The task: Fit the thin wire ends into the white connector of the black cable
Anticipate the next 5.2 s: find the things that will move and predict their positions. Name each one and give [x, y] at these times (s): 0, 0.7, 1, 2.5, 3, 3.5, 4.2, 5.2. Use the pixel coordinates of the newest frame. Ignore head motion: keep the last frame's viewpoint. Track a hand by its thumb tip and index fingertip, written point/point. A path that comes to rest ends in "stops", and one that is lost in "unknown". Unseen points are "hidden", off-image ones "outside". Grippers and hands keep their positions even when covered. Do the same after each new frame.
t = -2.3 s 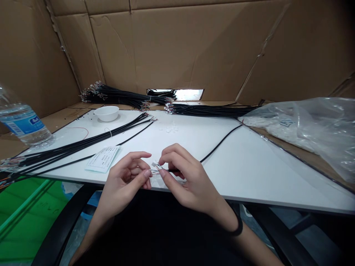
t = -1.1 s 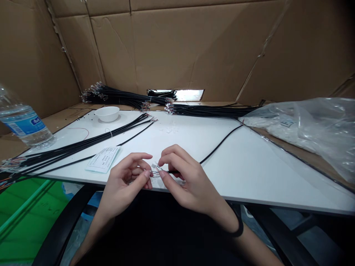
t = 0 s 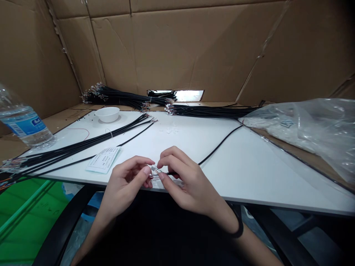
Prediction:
black cable with white connector: [210, 154] [210, 155] [211, 154] [211, 151] [207, 150] [205, 149] [204, 150] [216, 157]
left hand: [151, 165]/[155, 165] [153, 163]/[147, 186] [154, 164]/[153, 182] [159, 175]/[161, 183] [158, 172]/[159, 183] [158, 172]/[156, 184] [157, 172]/[155, 186] [153, 167]/[157, 174]
right hand: [163, 174]/[157, 172] [162, 173]/[157, 175] [162, 172]/[158, 176] [164, 173]/[160, 176] [164, 174]/[167, 186] [168, 181]/[163, 190] [166, 186]/[161, 191] [163, 174]/[164, 185]

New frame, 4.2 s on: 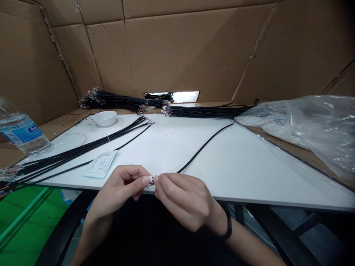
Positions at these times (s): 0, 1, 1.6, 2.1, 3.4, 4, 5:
black cable with white connector: [198, 151] [210, 158] [210, 159] [209, 159] [207, 155] stops
left hand: [153, 175]/[151, 189] [148, 170]/[154, 177] [146, 176]/[152, 174] [148, 177]/[154, 178] [148, 179]/[151, 180] [150, 181]/[151, 184] [144, 179]/[143, 187]
right hand: [161, 189]/[158, 194] [158, 177]/[160, 187] [159, 178]/[161, 188] [158, 185]/[162, 195] [161, 174]/[159, 181] [159, 172]/[158, 179] [162, 186]/[149, 197]

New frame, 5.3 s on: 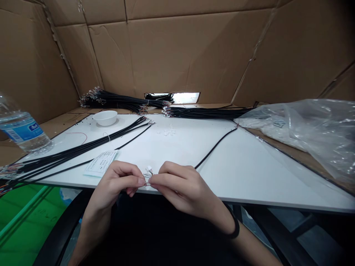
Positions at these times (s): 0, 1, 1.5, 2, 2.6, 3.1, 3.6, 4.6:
left hand: [144, 181]/[143, 189] [146, 172]/[149, 167] [152, 175]/[154, 174] [150, 177]/[146, 187] [155, 176]/[151, 190] [154, 175]/[149, 190] [157, 176]/[153, 190] [154, 179]/[159, 178]
right hand: [158, 182]/[148, 185] [159, 177]/[156, 185] [161, 175]/[161, 183] [158, 178]/[164, 190] [155, 185]/[167, 195] [157, 183]/[169, 193] [157, 181]/[170, 188] [163, 178]/[161, 187]

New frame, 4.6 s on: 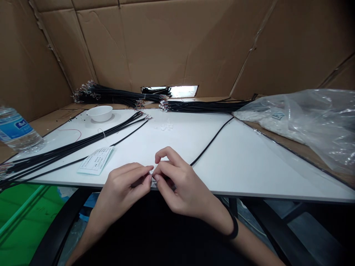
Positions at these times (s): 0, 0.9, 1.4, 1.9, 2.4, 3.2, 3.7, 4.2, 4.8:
left hand: [150, 176]/[155, 174] [149, 171]/[157, 173] [149, 173]/[155, 171] [150, 172]/[155, 173] [149, 171]/[156, 172] [148, 171]/[153, 162] [150, 171]/[154, 165] [149, 170]/[154, 166] [150, 170]/[152, 180]
right hand: [159, 175]/[158, 183] [164, 183]/[153, 175] [165, 183]/[156, 177] [164, 184]/[152, 178] [163, 183]/[150, 177] [163, 178]/[152, 178] [161, 179]/[151, 181] [163, 179]/[155, 176] [159, 176]/[161, 168]

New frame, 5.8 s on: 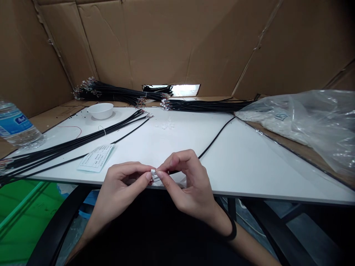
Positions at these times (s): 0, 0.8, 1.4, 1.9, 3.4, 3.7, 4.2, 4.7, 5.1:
black cable with white connector: [205, 151] [208, 156] [203, 154] [202, 152] [200, 147] stops
left hand: [153, 171]/[159, 173] [151, 171]/[156, 167] [149, 172]/[157, 166] [151, 171]/[157, 166] [147, 165]/[149, 173] [147, 164]/[149, 170] [149, 169]/[150, 165] [147, 168]/[149, 165] [150, 172]/[153, 169]
right hand: [161, 173]/[168, 169] [163, 172]/[156, 179] [161, 175]/[152, 180] [162, 174]/[152, 178] [158, 172]/[155, 174] [163, 171]/[158, 171] [162, 167]/[161, 173] [157, 175]/[160, 181] [159, 175]/[161, 183]

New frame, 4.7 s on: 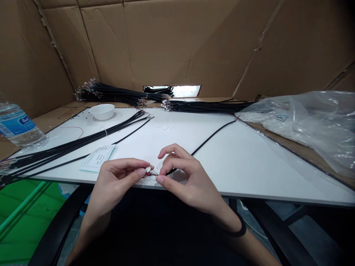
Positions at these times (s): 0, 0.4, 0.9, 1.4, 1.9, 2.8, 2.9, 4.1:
left hand: [148, 169]/[150, 165] [151, 173]/[154, 169] [148, 174]/[149, 168] [146, 175]/[145, 169] [148, 173]/[148, 166] [147, 176]/[158, 169] [147, 176]/[158, 170] [146, 175]/[155, 172]
right hand: [158, 175]/[161, 181] [160, 175]/[162, 183] [155, 179]/[160, 186] [149, 184]/[156, 188] [151, 178]/[157, 185] [153, 174]/[156, 185] [153, 175]/[156, 186] [163, 180]/[150, 174]

